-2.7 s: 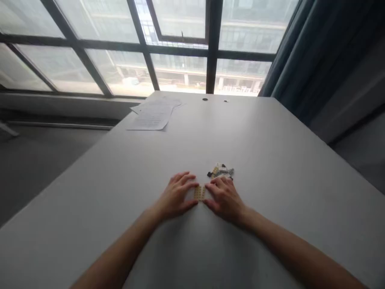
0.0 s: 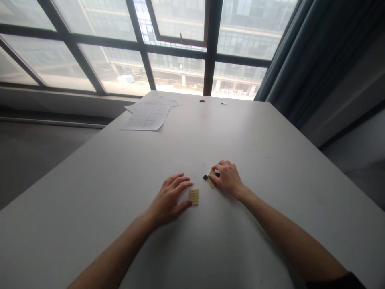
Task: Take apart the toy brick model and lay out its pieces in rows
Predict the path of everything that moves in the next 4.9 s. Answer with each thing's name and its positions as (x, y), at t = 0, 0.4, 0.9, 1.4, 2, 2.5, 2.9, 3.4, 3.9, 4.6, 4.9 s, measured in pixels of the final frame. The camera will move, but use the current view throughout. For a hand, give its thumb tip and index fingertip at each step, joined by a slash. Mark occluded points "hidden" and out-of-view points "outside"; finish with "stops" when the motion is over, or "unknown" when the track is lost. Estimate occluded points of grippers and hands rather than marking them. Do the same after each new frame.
tan 2x4 brick: hidden hidden hidden (215, 175) (218, 173) (208, 200) stops
narrow gray brick: hidden hidden hidden hidden hidden (224, 172) (224, 172) (223, 169) (228, 170) (211, 198) (210, 198)
left hand: (191, 201)/(193, 186) (190, 200)/(193, 185) (190, 201)/(193, 186) (190, 200)/(193, 186) (190, 201)/(194, 187) (191, 200)/(193, 186) (199, 205)/(204, 197) (209, 206)/(212, 199) (208, 203)/(211, 199) (207, 202)/(208, 194) (207, 202)/(208, 195)
right hand: (211, 174)/(212, 171) (210, 177)/(213, 170) (211, 178)/(212, 171) (213, 175)/(213, 174) (223, 171)/(216, 172) (209, 205)/(207, 200) (232, 178)/(228, 172) (224, 174)/(217, 170) (234, 168)/(224, 170) (212, 205)/(209, 192) (211, 203)/(209, 193)

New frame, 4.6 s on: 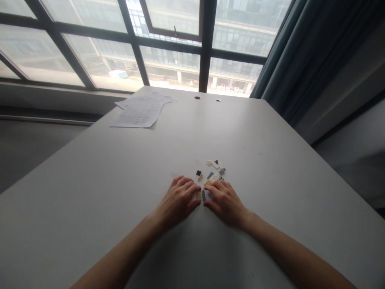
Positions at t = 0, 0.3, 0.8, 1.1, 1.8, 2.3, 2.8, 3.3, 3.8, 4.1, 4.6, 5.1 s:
tan 2x3 plate: (207, 183) (207, 183) (207, 183) (207, 183) (207, 183) (207, 183) (207, 183) (206, 183) (212, 183) (208, 192) (204, 192) (194, 186)
left hand: (199, 199)/(201, 192) (200, 200)/(201, 192) (200, 200)/(201, 193) (200, 201)/(201, 193) (200, 200)/(202, 192) (201, 200)/(202, 192) (202, 201)/(202, 191) (183, 177)/(182, 171) (193, 186)/(192, 178) (206, 199)/(207, 187) (203, 197)/(207, 190) (191, 189)/(191, 181)
right hand: (205, 203)/(202, 189) (204, 201)/(203, 191) (210, 198)/(208, 194) (205, 204)/(210, 201) (206, 200)/(204, 193) (205, 201)/(202, 191) (206, 200)/(204, 189) (208, 183)/(204, 184) (214, 181)/(211, 179) (211, 189)/(207, 185) (204, 195)/(208, 188) (214, 192)/(215, 184)

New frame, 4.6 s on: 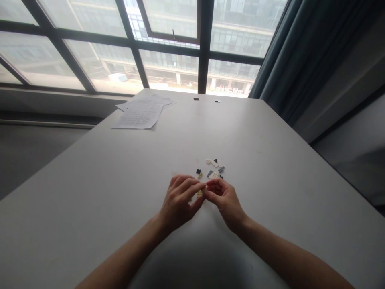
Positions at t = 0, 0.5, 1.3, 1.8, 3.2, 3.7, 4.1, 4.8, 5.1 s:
tan 2x3 plate: (203, 189) (194, 183) (195, 185) (196, 209) (198, 212) (198, 211) (199, 211) (194, 213) (197, 211)
small narrow tan plate: (200, 176) (200, 176) (200, 176) (200, 176) (213, 194) (211, 206) (209, 207) (198, 212) (200, 211)
left hand: (203, 194)/(206, 187) (191, 187)/(191, 179) (193, 189)/(193, 182) (194, 213)/(198, 213) (195, 215)/(197, 215) (194, 215)/(196, 215) (192, 213)/(193, 213) (189, 218)/(189, 217) (192, 215)/(194, 215)
right hand: (204, 191)/(207, 185) (213, 189)/(215, 182) (225, 193)/(222, 189) (222, 197)/(219, 193) (214, 194)/(212, 196) (215, 211)/(210, 200) (210, 209)/(207, 206) (199, 216)/(197, 208) (201, 215)/(200, 209)

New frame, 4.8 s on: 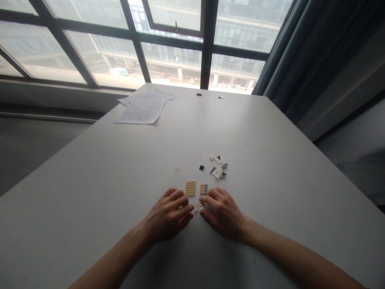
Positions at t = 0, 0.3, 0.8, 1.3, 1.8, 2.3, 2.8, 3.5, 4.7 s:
white studded plate: (218, 173) (218, 173) (218, 173) (218, 173) hidden hidden hidden (219, 173) (214, 191)
left hand: (192, 213)/(193, 212) (195, 210)/(197, 210) (196, 209)/(199, 208) (192, 203)/(195, 201) (189, 199)/(193, 198) stops
right hand: (202, 212)/(199, 204) (204, 210)/(203, 204) (204, 209)/(203, 203) (212, 196)/(211, 189) (217, 176)/(216, 176) (215, 169)/(214, 170) (219, 173)/(221, 170) (220, 176)/(217, 169) (214, 198)/(211, 187)

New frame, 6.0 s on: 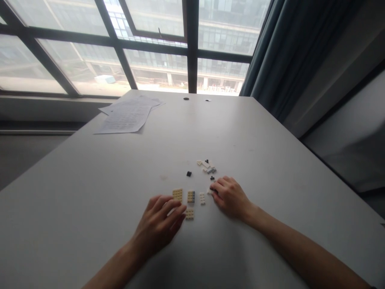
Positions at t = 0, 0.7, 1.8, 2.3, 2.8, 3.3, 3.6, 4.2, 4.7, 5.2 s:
white studded plate: (203, 198) (203, 199) (209, 201) (213, 205) (214, 197) (210, 197) stops
gray wedge plate: (212, 190) (214, 196) hidden (212, 193) (207, 196) (205, 197) stops
left hand: (182, 213)/(188, 210) (201, 213)/(203, 201) (199, 206)/(201, 200) (201, 202)/(208, 195) (204, 208)/(208, 202) (206, 213)/(210, 205) (205, 213)/(210, 206) (191, 198)/(193, 192) (168, 178)/(169, 176) (165, 179)/(167, 177)
right hand: (212, 193)/(210, 191) (219, 202)/(207, 192) (216, 205)/(206, 202) (222, 207)/(213, 200) (217, 202)/(212, 203) (213, 204)/(210, 205) (213, 205)/(208, 204) (216, 202)/(214, 192) (218, 172)/(216, 167) (216, 164)/(211, 162)

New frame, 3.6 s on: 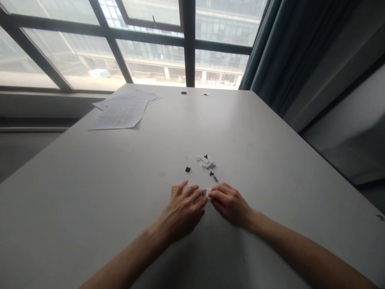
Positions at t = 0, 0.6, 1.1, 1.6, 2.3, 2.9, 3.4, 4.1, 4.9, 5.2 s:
smooth white tile: hidden hidden (210, 161) (212, 159) (225, 200) hidden hidden (216, 205) (212, 204) (212, 204)
left hand: (204, 208)/(209, 201) (189, 193)/(192, 187) (166, 174)/(167, 172) (162, 175)/(165, 173) (166, 177)/(169, 174) (169, 181)/(172, 178) (170, 182)/(173, 179) (170, 182)/(173, 179) (208, 159)/(203, 158) (209, 160)/(206, 160)
right hand: (212, 200)/(207, 199) (214, 197)/(213, 187) (217, 168)/(215, 163) (215, 159)/(210, 158) (228, 206)/(223, 200) (204, 216)/(202, 198) (203, 208)/(201, 192) (218, 209)/(214, 203) (218, 203)/(213, 194) (216, 205)/(212, 194)

